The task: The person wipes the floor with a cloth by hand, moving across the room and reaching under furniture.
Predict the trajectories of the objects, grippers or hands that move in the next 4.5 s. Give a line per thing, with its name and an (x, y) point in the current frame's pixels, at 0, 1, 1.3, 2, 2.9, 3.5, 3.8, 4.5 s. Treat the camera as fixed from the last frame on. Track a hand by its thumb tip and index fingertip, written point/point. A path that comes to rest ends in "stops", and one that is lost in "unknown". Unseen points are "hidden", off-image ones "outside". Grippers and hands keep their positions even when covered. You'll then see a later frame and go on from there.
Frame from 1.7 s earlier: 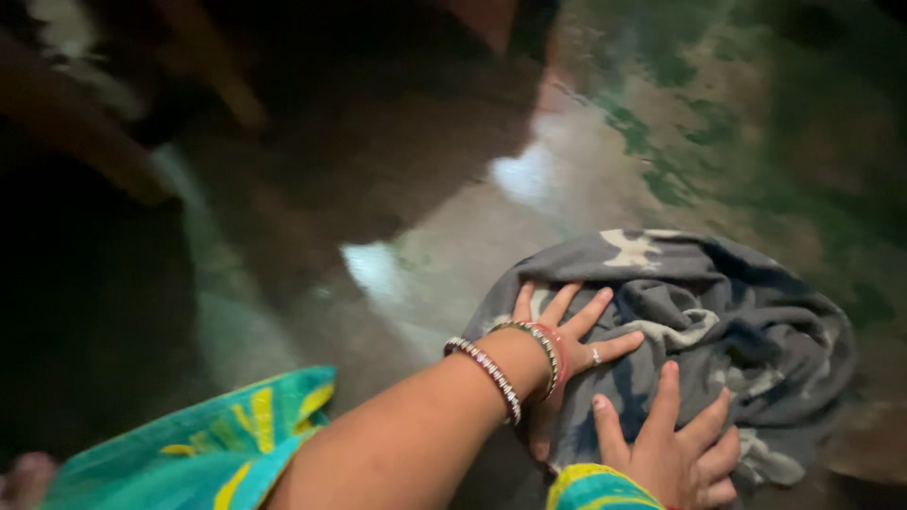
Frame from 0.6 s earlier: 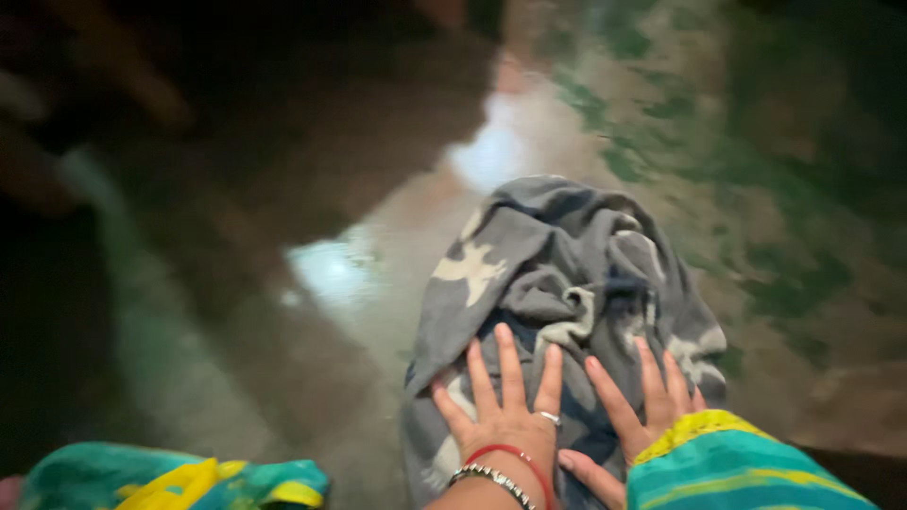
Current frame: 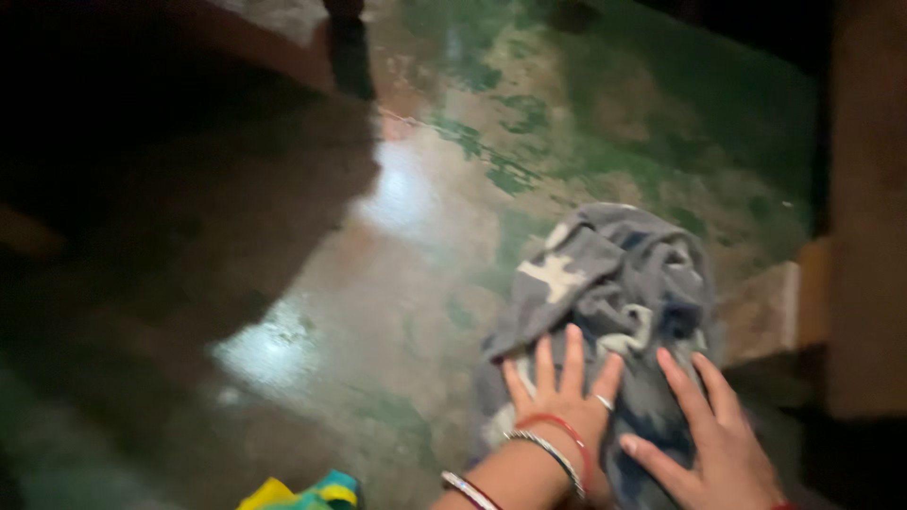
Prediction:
grey patterned cloth: (609, 333) (600, 285) (593, 266) (451, 228) (457, 190) (474, 181) (482, 183) (482, 191)
left hand: (602, 505)/(612, 351) (541, 412)/(572, 277) (562, 257)/(532, 232) (377, 314)/(395, 306) (425, 261)/(421, 198) (433, 231)/(443, 177) (437, 222)/(448, 177) (439, 219)/(444, 179)
right hand: (626, 443)/(664, 349) (584, 379)/(630, 271) (547, 368)/(585, 271) (487, 293)/(462, 215) (460, 280)/(455, 197) (462, 288)/(480, 195) (452, 283)/(484, 189) (449, 283)/(480, 197)

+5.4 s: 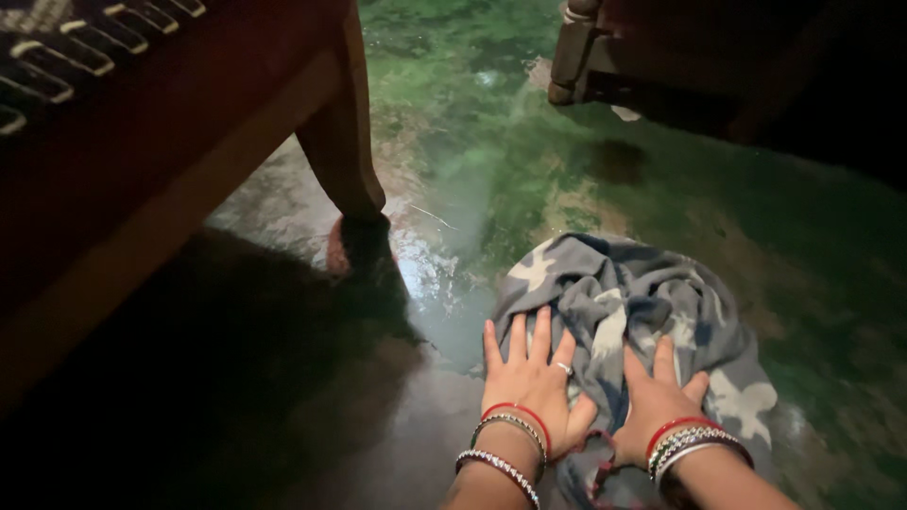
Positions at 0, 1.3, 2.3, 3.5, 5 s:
grey patterned cloth: (626, 347) (711, 400) (808, 412) (686, 368) (547, 349)
left hand: (586, 403)/(561, 331) (729, 459)/(698, 380) (821, 465)/(811, 397) (677, 407)/(643, 345) (542, 450)/(517, 355)
right hand: (608, 455)/(624, 339) (728, 450)/(741, 386) (809, 463)/(853, 433) (673, 377)/(696, 326) (571, 433)/(576, 345)

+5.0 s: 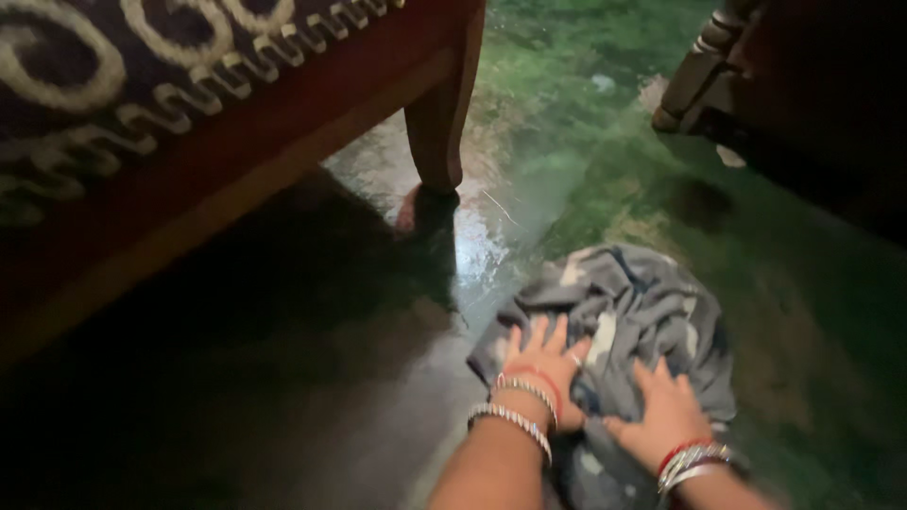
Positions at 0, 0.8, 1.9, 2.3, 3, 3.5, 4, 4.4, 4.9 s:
grey patterned cloth: (612, 347) (592, 404) (667, 350) (673, 277) outside hidden hidden hidden hidden
left hand: (580, 426)/(585, 341) (552, 407)/(533, 378) (601, 399)/(601, 314) (624, 261)/(569, 241) outside unknown
right hand: (601, 425)/(635, 356) (594, 509)/(593, 422) (692, 450)/(732, 326) (732, 381)/(750, 277) outside unknown

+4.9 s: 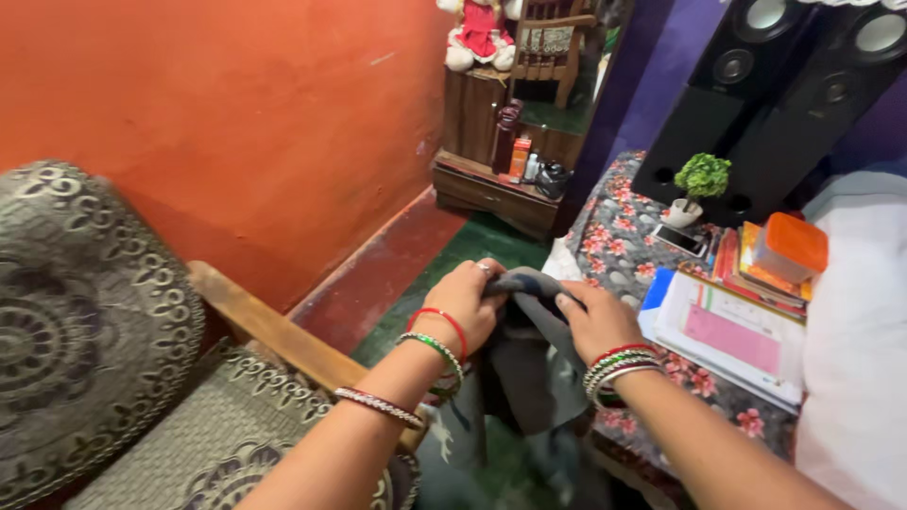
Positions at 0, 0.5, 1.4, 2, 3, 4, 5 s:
grey patterned cloth: (522, 354) (520, 310) (509, 231) (556, 202) (555, 207) (557, 200) (567, 267)
left hand: (502, 292)/(503, 277) (520, 262)/(510, 254) (504, 213)/(503, 204) (556, 184)/(559, 185) (549, 193)/(556, 193) (551, 177)/(555, 180) (538, 262)/(556, 257)
right hand: (559, 301)/(555, 286) (549, 293)/(551, 268) (537, 152)/(529, 147) (539, 219)/(559, 185) (565, 199)/(565, 194) (571, 204)/(584, 203) (554, 305)/(569, 303)

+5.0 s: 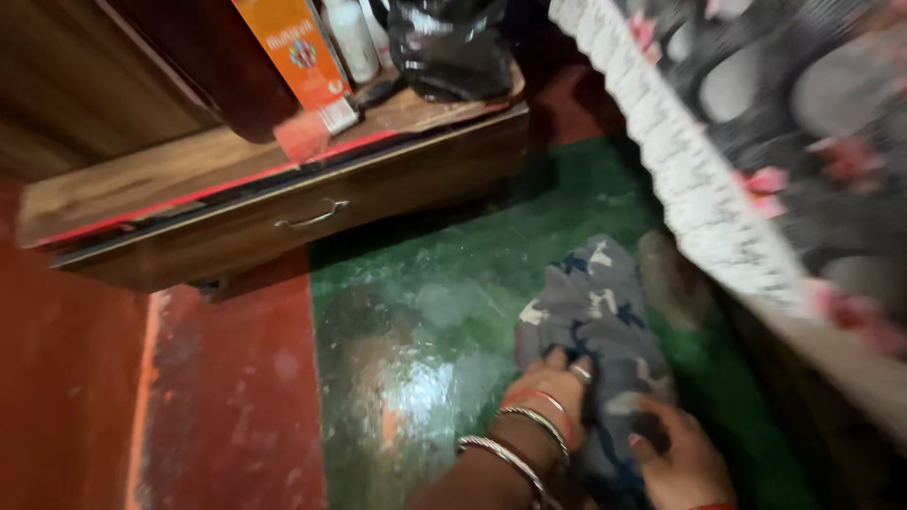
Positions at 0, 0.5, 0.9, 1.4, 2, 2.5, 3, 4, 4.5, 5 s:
grey patterned cloth: (598, 347) (703, 371) (631, 371) (656, 364) (461, 368) (436, 345) (471, 287) (403, 389) (555, 371) (663, 341)
left hand: (567, 424)/(580, 362) outside/(702, 406) outside/(598, 376) outside/(657, 369) (430, 457)/(375, 353) (454, 388)/(368, 301) (478, 320)/(408, 237) (500, 478)/(398, 389) (616, 494)/(581, 377) (698, 414)/(669, 323)
right hand: (635, 440)/(648, 404) (685, 423)/(743, 381) (605, 440)/(617, 358) (665, 425)/(685, 352) (473, 437)/(461, 348) (466, 368)/(428, 312) (492, 299)/(477, 237) (508, 436)/(476, 369) (619, 442)/(604, 390) (698, 346)/(681, 307)

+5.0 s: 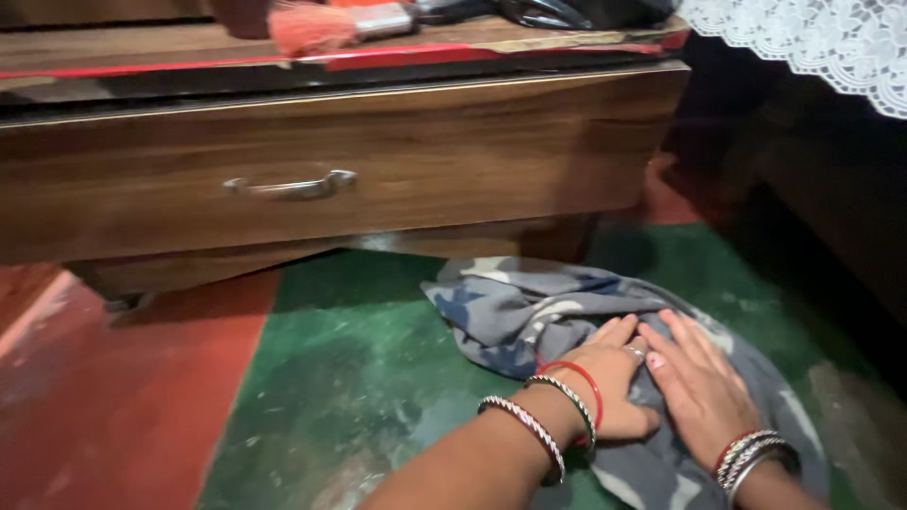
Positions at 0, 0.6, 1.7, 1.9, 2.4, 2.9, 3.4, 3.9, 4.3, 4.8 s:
grey patterned cloth: (624, 354) (725, 312) (646, 247) (685, 224) (714, 238) (861, 420) (781, 365) outside (839, 472) outside
left hand: (651, 429)/(632, 339) (685, 377)/(643, 315) (607, 317)/(603, 304) (608, 317)/(604, 307) (674, 360)/(623, 291) (714, 408)/(635, 322) (754, 416)/(667, 361) outside/(738, 418) (811, 492)/(702, 411) (779, 497)/(674, 419)
right hand: (658, 362)/(646, 329) (676, 325)/(706, 286) (589, 239)/(584, 219) (618, 217)/(628, 203) (691, 272)/(691, 236) (836, 386)/(873, 364) (709, 458)/(697, 380) outside outside/(705, 460) (863, 508)/outside

